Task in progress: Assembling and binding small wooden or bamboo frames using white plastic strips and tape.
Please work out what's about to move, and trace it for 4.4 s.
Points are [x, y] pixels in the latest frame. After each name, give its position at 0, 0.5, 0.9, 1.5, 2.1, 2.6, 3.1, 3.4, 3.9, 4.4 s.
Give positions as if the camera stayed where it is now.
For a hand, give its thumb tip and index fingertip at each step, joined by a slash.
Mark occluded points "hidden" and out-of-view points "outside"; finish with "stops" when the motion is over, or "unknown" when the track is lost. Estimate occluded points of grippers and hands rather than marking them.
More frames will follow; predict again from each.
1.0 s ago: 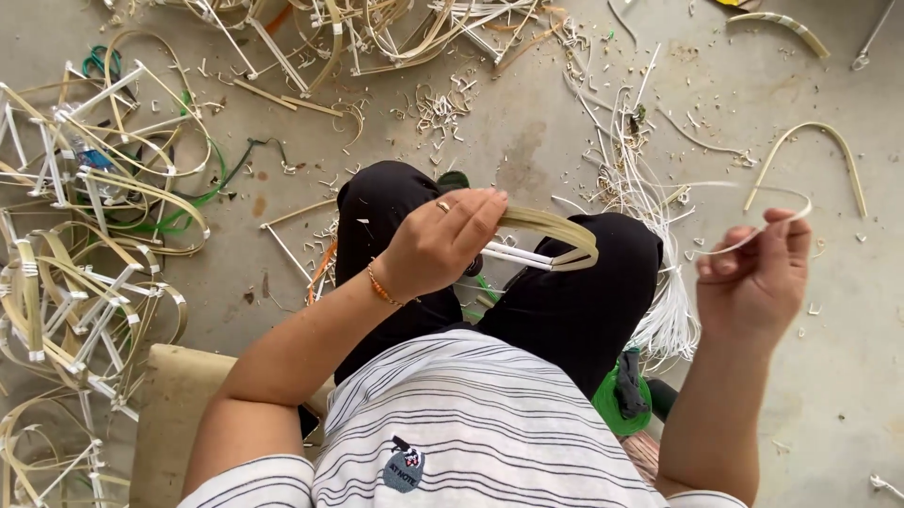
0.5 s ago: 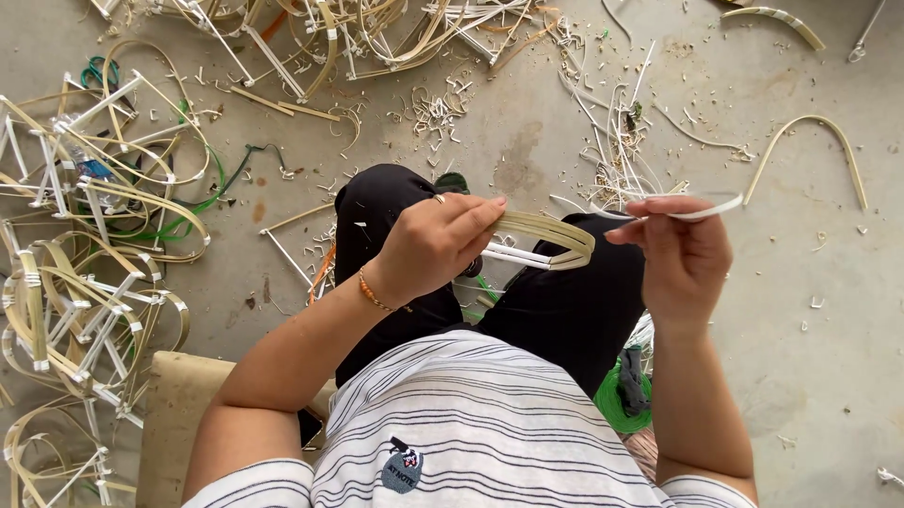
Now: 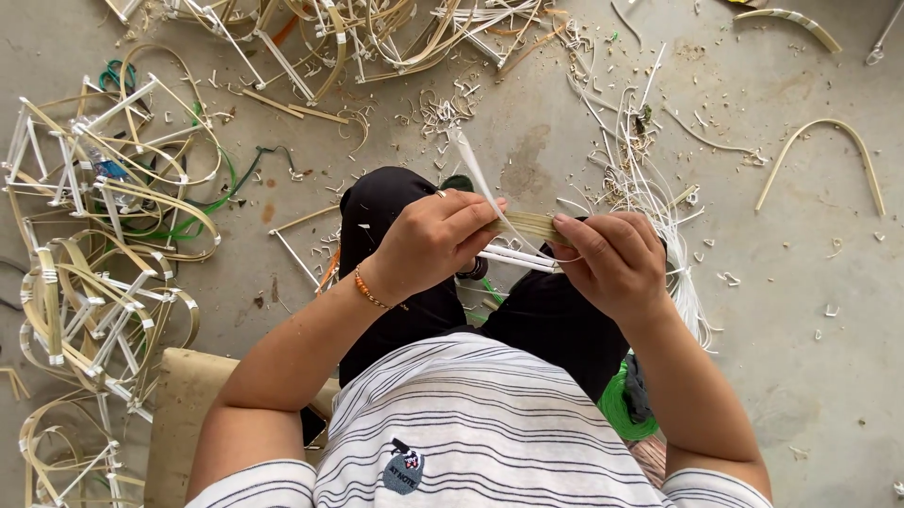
curved bamboo frame with white crossbars: [528, 224] [524, 223] [526, 224] [527, 222] [526, 223] [524, 227] [523, 239] [515, 230] [513, 244] [526, 250]
white plastic binding strip: [500, 214] [535, 226] [526, 210] [553, 208] [617, 295] [593, 275] [510, 177] [522, 233] [578, 295] [606, 190]
left hand: [497, 229]/[504, 208] [513, 242]/[518, 208] [514, 242]/[524, 205] [516, 237]/[521, 206] [517, 238]/[513, 196] [513, 241]/[534, 212] [516, 259]/[527, 226] [509, 249]/[521, 223] [518, 267]/[525, 245] [520, 270]/[536, 242]
right hand: [556, 233]/[559, 219] [550, 236]/[561, 216] [547, 240]/[571, 230] [587, 261]/[597, 239] [525, 263]/[542, 269] [534, 257]/[547, 256] [524, 220]/[524, 232] [542, 229]/[543, 225] [532, 262]/[549, 260] [551, 180]/[548, 186]

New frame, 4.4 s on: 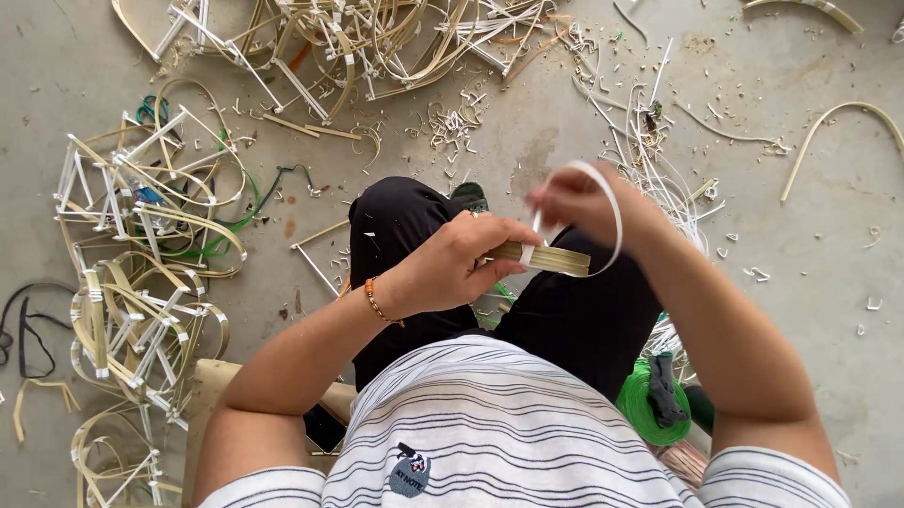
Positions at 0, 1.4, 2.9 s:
white plastic binding strip: [607, 190] [498, 159] [610, 328]
right hand: [551, 184]/[550, 190] [595, 211]/[592, 220] [537, 286]/[549, 277]

